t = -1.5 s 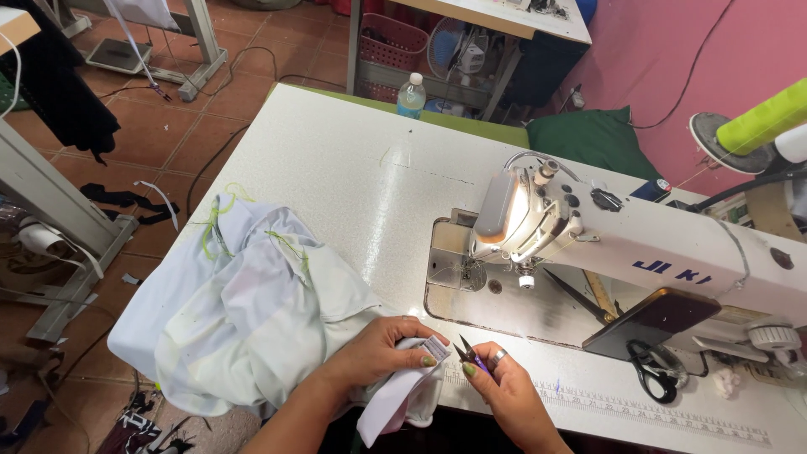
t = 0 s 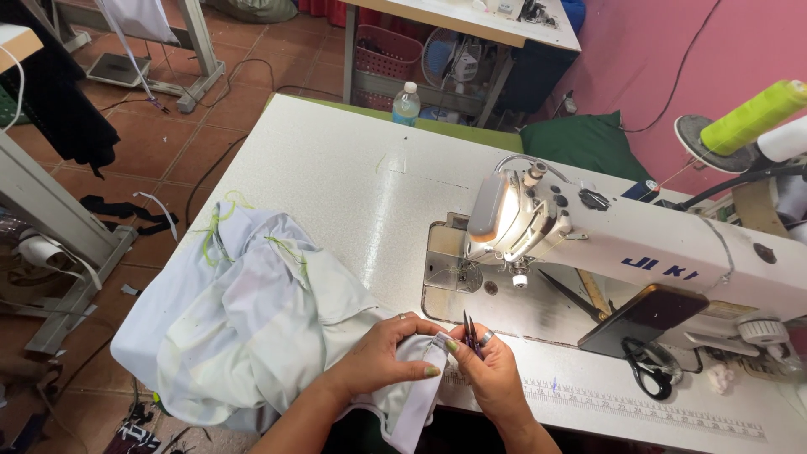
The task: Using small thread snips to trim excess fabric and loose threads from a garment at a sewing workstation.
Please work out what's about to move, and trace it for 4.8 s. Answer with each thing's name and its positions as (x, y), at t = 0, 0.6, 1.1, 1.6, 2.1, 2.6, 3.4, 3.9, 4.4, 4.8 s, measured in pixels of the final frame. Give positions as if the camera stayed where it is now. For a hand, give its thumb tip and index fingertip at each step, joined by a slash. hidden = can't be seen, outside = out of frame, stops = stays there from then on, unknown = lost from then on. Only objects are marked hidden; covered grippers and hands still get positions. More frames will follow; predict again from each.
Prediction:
purple thread snips: (472, 337) (466, 323) (454, 345) (462, 333) (461, 347) (475, 338) (451, 363) (441, 363) stops
left hand: (436, 372)/(444, 337) (442, 407)/(427, 330) (410, 327)/(423, 308) (406, 322)/(371, 333) (403, 337)/(413, 327) (425, 363)/(413, 313) (422, 356)/(433, 355) (423, 357)/(434, 358) (423, 362)/(431, 366) (427, 365)/(428, 373)
right hand: (448, 342)/(449, 344) (445, 327)/(449, 332) (427, 348)/(432, 353) (442, 352)/(442, 348) (446, 355)/(439, 357) (446, 350)/(438, 341) (438, 375)/(442, 375) (438, 373)/(439, 379) (431, 372)/(436, 381) (434, 376)/(450, 394)

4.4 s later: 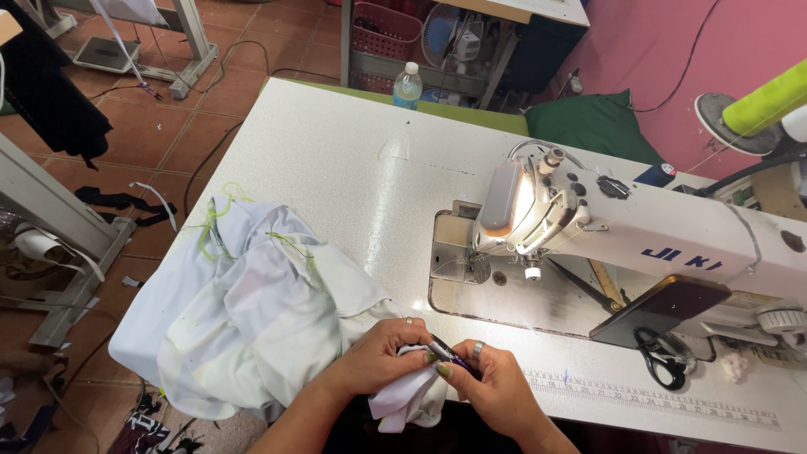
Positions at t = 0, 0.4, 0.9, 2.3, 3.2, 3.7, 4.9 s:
purple thread snips: (454, 358) (448, 360) (452, 361) (477, 332) (465, 349) (478, 342) (473, 358)
left hand: (433, 357)/(441, 361) (437, 360)/(437, 367) (438, 360)/(435, 370) (437, 345)/(442, 344) (436, 336)/(436, 339) (439, 356)/(441, 347) (439, 342)/(439, 343)
right hand: (441, 367)/(446, 374) (444, 370)/(460, 388) (439, 370)/(443, 376) (464, 345)/(454, 349) (456, 358)/(457, 342) (458, 349)/(453, 354) (462, 371)/(474, 349)

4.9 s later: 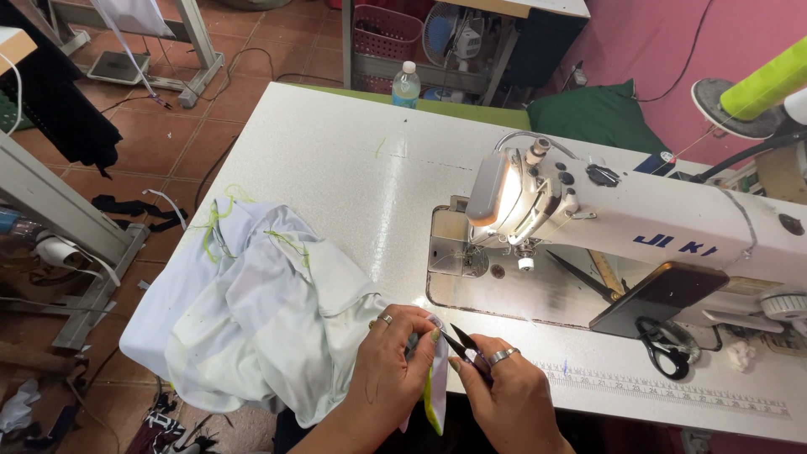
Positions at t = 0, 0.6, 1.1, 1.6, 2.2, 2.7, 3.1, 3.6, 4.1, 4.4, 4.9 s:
purple thread snips: (468, 349) (460, 337) (456, 336) (473, 341) (459, 350) (470, 357) (463, 354) (457, 345) (457, 344) (458, 340) (480, 340)
left hand: (431, 334)/(431, 334) (429, 324)/(431, 326) (428, 326)/(430, 328) (432, 352)/(435, 342) (429, 356)/(430, 354) (427, 337)/(429, 342) (425, 339)/(428, 339) (420, 330)/(424, 330) (421, 331)/(426, 330) (430, 335)/(433, 335) (439, 354)/(441, 349)
right hand: (456, 362)/(468, 340) (452, 347)/(465, 330) (453, 343)/(462, 324) (457, 347)/(452, 347) (451, 359)/(457, 362) (463, 372)/(472, 349) (459, 370)/(466, 345) (455, 353)/(462, 339) (456, 354)/(464, 338) (457, 349)/(464, 333) (456, 349)/(455, 353)

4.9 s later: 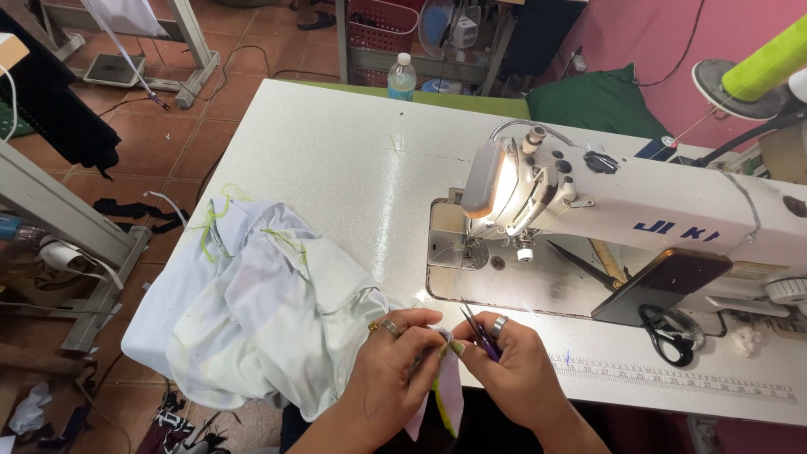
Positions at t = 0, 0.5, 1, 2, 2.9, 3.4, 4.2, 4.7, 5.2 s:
purple thread snips: (480, 333) (478, 333) (477, 347) (479, 337) (461, 348) (470, 342) (466, 351) (460, 351) (456, 345)
left hand: (439, 348)/(441, 343) (433, 341)/(433, 323) (442, 361)/(437, 347) (436, 351)/(432, 359) (430, 339)/(431, 334) (431, 342)/(433, 338) (429, 340)/(432, 341) (424, 337)/(428, 337) (421, 335)/(427, 333)
right hand: (457, 343)/(455, 347) (456, 352)/(451, 354) (455, 351)/(451, 356) (454, 353)/(449, 359) (455, 356)/(462, 335) (459, 353)/(465, 330) (465, 366)/(473, 344) (458, 355)/(464, 342) (453, 353)/(461, 334)

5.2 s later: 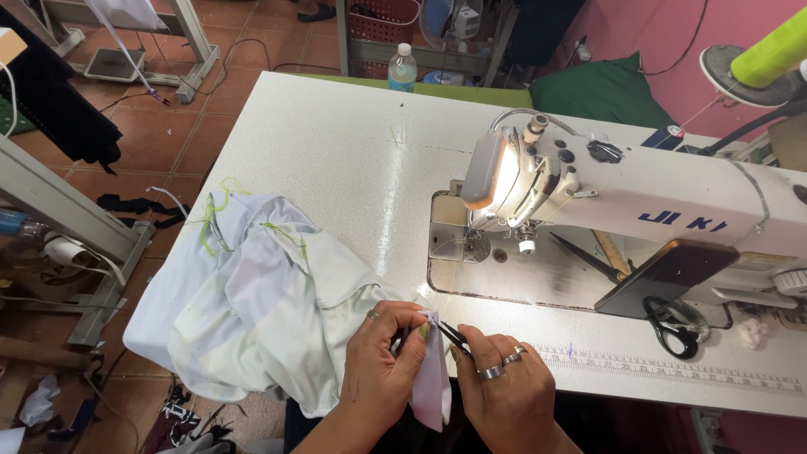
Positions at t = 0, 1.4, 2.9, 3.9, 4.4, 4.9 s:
purple thread snips: (458, 338) (455, 345) (461, 352) (466, 344) (450, 354) (460, 353)
left hand: (423, 328)/(428, 326) (421, 352)/(424, 351) (422, 338)/(423, 324) (431, 350)/(426, 339) (421, 353)/(431, 350) (414, 352)/(421, 350)
right hand: (455, 345)/(463, 326) (444, 348)/(446, 359) (459, 365)/(465, 348) (445, 346)/(447, 356) (444, 362)/(439, 356) (449, 356)/(445, 355)

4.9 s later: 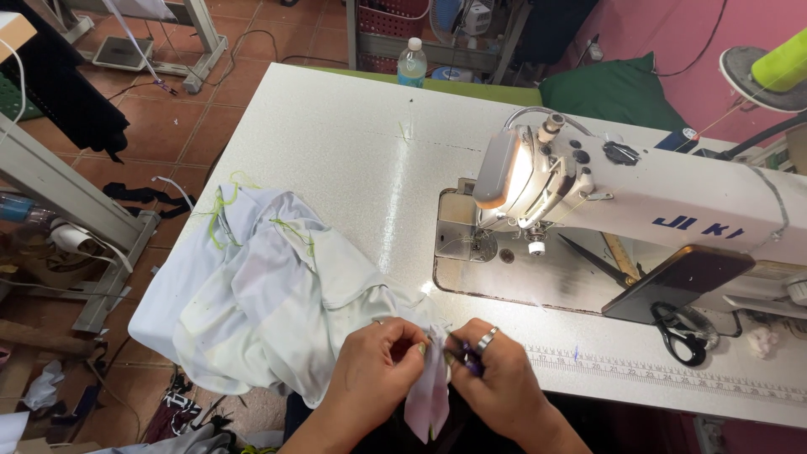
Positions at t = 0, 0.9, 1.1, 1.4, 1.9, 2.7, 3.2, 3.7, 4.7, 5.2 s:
left hand: (418, 351)/(425, 350) (427, 358)/(431, 355) (423, 357)/(431, 357) (432, 359)/(434, 357) (425, 356)/(427, 354) (427, 333)/(430, 339) (425, 331)/(430, 332) (425, 329)/(429, 328) (430, 350)/(433, 354) (424, 337)/(430, 338)
right hand: (453, 357)/(449, 355) (446, 354)/(449, 363) (450, 356)/(450, 365) (455, 352)/(471, 370) (451, 364)/(448, 365) (459, 359)/(466, 340) (459, 359)/(466, 343) (457, 351)/(462, 336) (458, 352)/(453, 353) (458, 358)/(463, 334)

